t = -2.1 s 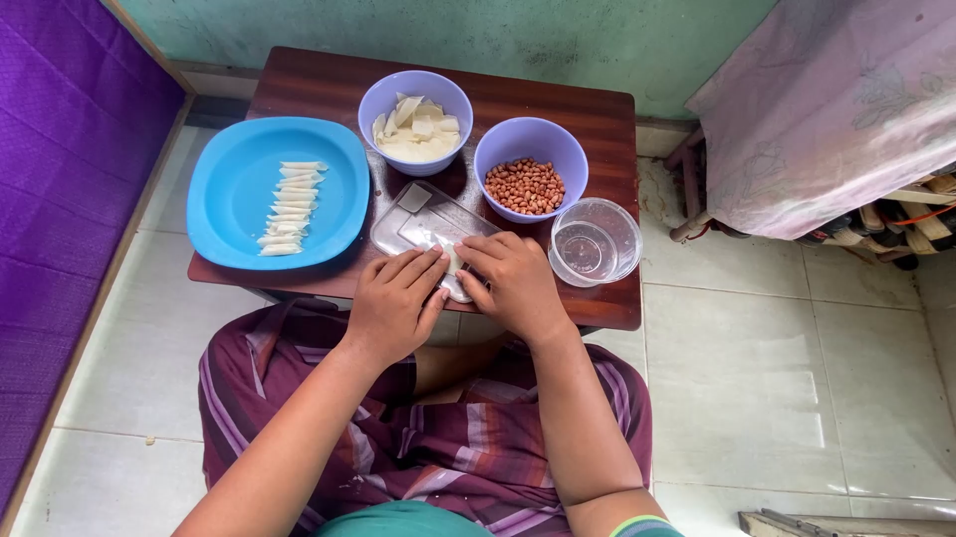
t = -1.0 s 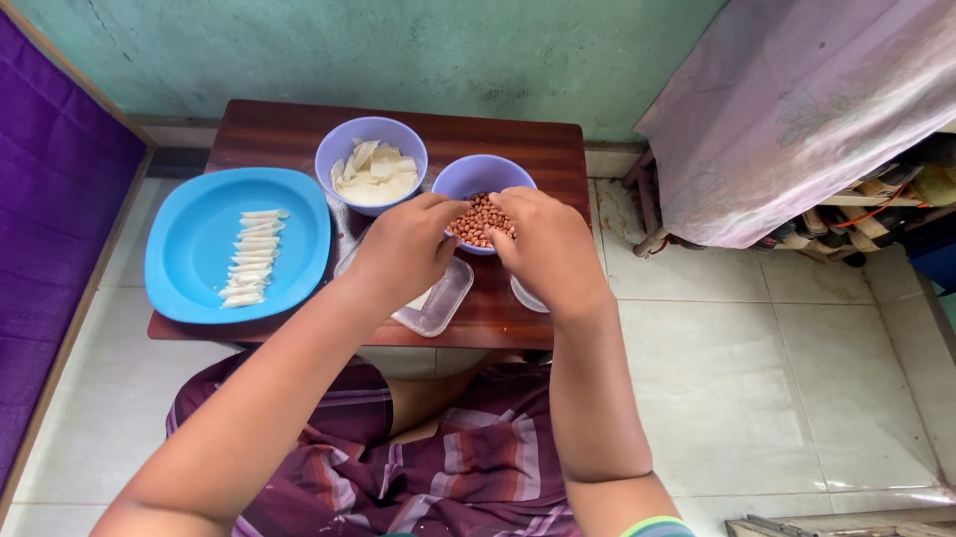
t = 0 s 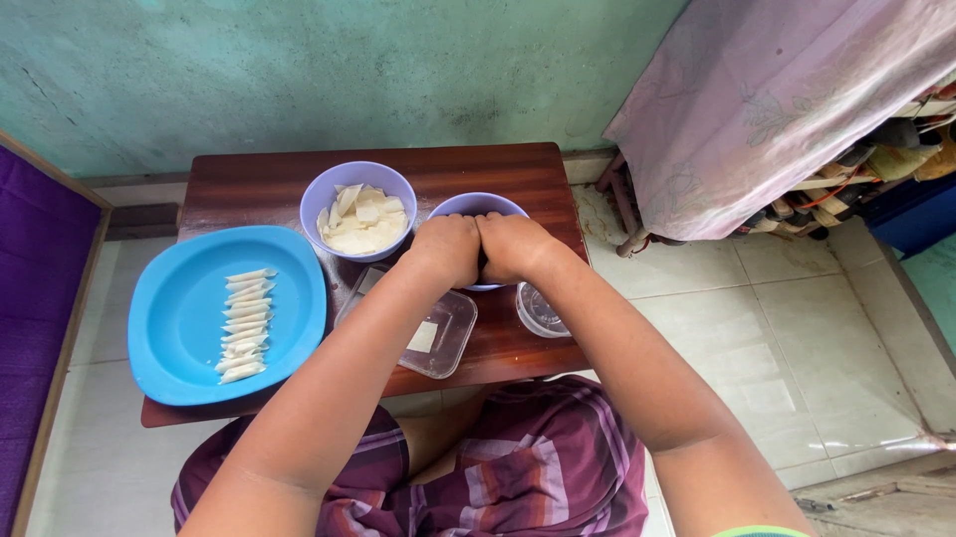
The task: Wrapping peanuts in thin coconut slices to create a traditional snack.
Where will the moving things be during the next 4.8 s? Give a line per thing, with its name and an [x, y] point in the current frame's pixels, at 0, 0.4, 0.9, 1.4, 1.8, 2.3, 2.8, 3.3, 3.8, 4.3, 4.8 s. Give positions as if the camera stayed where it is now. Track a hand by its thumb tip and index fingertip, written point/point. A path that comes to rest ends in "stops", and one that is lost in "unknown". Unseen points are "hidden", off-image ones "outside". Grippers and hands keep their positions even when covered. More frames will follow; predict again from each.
left hand: [465, 253]/[469, 234] [462, 249]/[467, 240] [454, 250]/[456, 250] [462, 246]/[464, 239] [469, 243]/[468, 236] [469, 242]/[467, 231] [471, 248]/[469, 229] [471, 246]/[469, 223] [460, 271]/[454, 251] [463, 259]/[459, 228] [458, 254]/[461, 238]
right hand: [490, 267]/[485, 236] [489, 260]/[484, 247] [488, 254]/[487, 252] [486, 245]/[488, 245] [485, 247]/[486, 244] [483, 244]/[486, 239] [483, 249]/[484, 237] [486, 249]/[485, 236] [486, 260]/[486, 244] [484, 269]/[483, 238] [484, 268]/[483, 245]

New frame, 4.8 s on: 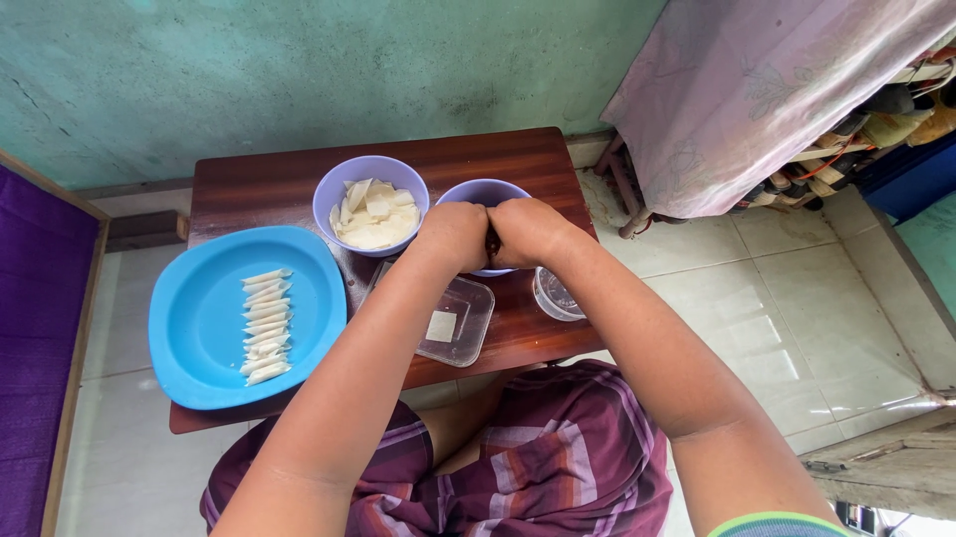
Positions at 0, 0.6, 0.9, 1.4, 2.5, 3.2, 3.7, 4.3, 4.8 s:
small pinch of peanuts: hidden hidden hidden hidden hidden hidden hidden [474, 277] [440, 349]
left hand: [470, 246]/[472, 229] [465, 249]/[469, 237] [465, 249]/[467, 236] [464, 250]/[466, 238] [471, 236]/[470, 235] [467, 239]/[475, 224] [471, 246]/[479, 228] [481, 280]/[477, 264] [446, 345]/[439, 330]
right hand: [498, 258]/[495, 235] [494, 256]/[493, 240] [491, 259]/[491, 244] [485, 257]/[493, 243] [500, 242]/[496, 238] [504, 245]/[491, 239] [508, 249]/[492, 241] [489, 287]/[475, 282] [446, 357]/[438, 353]

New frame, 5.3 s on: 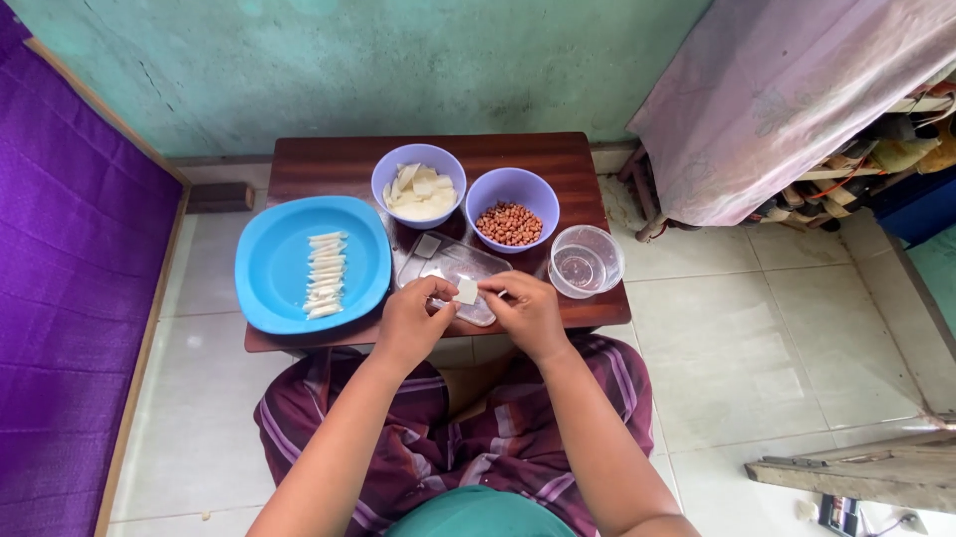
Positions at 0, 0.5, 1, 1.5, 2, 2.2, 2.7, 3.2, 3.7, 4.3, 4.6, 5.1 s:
left hand: [456, 309]/[457, 297] [471, 302]/[468, 289] [471, 293]/[468, 285] [467, 296]/[469, 287] [463, 282]/[468, 282] [460, 282]/[468, 280] [450, 283]/[469, 279] [462, 284]/[468, 282] stops

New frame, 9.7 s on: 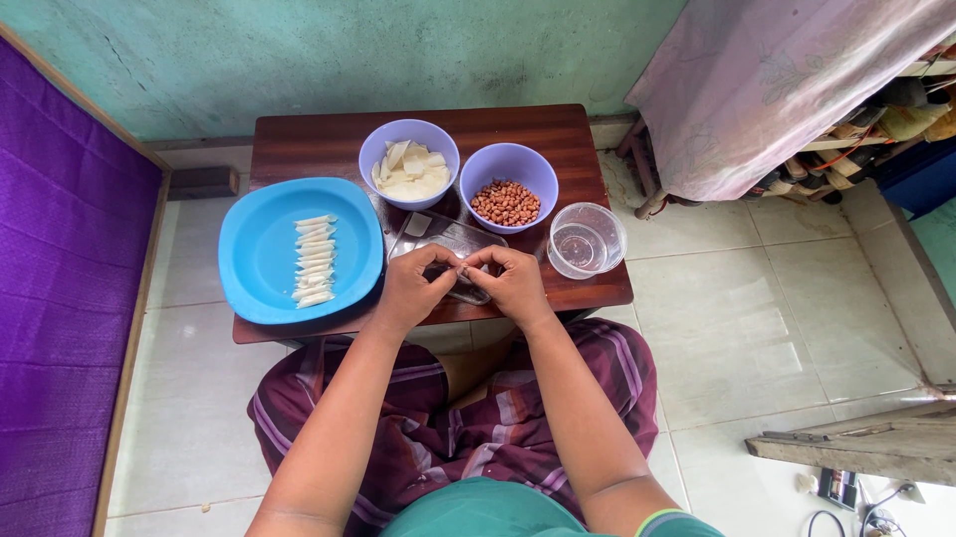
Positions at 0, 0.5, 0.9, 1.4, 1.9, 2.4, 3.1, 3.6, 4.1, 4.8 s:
thin white square slice: [460, 270] [460, 269] [464, 272] [467, 272] [468, 282] [471, 286] [483, 271] [493, 271] stops
left hand: [456, 272]/[457, 265] [456, 272]/[460, 266] [464, 279]/[464, 266] [465, 277]/[463, 265] [463, 291]/[461, 280] [471, 290]/[465, 285] [479, 273]/[473, 267] [490, 268]/[489, 270] [493, 266]/[496, 271] [499, 286]/[499, 273]
right hand: [466, 275]/[467, 267] [466, 276]/[466, 266] [465, 276]/[468, 269] [466, 274]/[471, 269] [465, 277]/[471, 275] [473, 283]/[470, 275] [479, 281]/[486, 269] [485, 277]/[492, 271] [491, 276]/[499, 271] [489, 280]/[505, 274]

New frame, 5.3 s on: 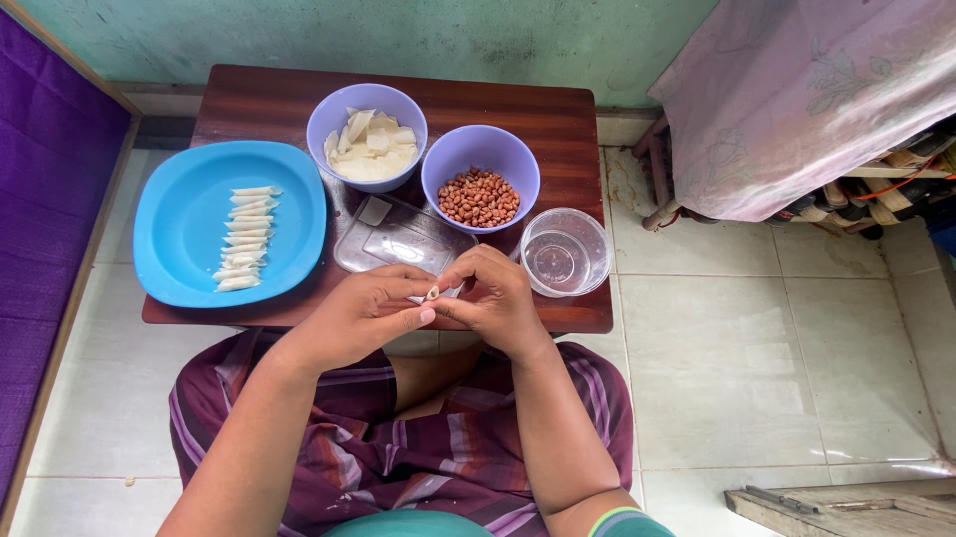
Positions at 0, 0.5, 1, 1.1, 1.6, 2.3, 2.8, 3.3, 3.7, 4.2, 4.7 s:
thin white square slice: [433, 294] [446, 291] [444, 307] [444, 307] [441, 298] [431, 295] [430, 290] [429, 289] [429, 287] [429, 287] [439, 266]
left hand: [433, 317]/[447, 296] [435, 314]/[456, 287] [434, 309]/[438, 315] [438, 316]/[443, 320] [426, 294]/[438, 307] [433, 291]/[441, 292] [432, 283]/[440, 297] [427, 288]/[427, 299] [425, 291]/[425, 296] [425, 287]/[429, 286] [451, 280]/[451, 263]
right hand: [419, 301]/[437, 287] [423, 301]/[438, 285] [423, 319]/[441, 302] [423, 320]/[441, 304] [422, 311]/[431, 293] [429, 294]/[434, 279] [423, 300]/[429, 279] [427, 292]/[429, 281] [428, 287]/[431, 284] [431, 282]/[429, 279] [439, 267]/[447, 267]

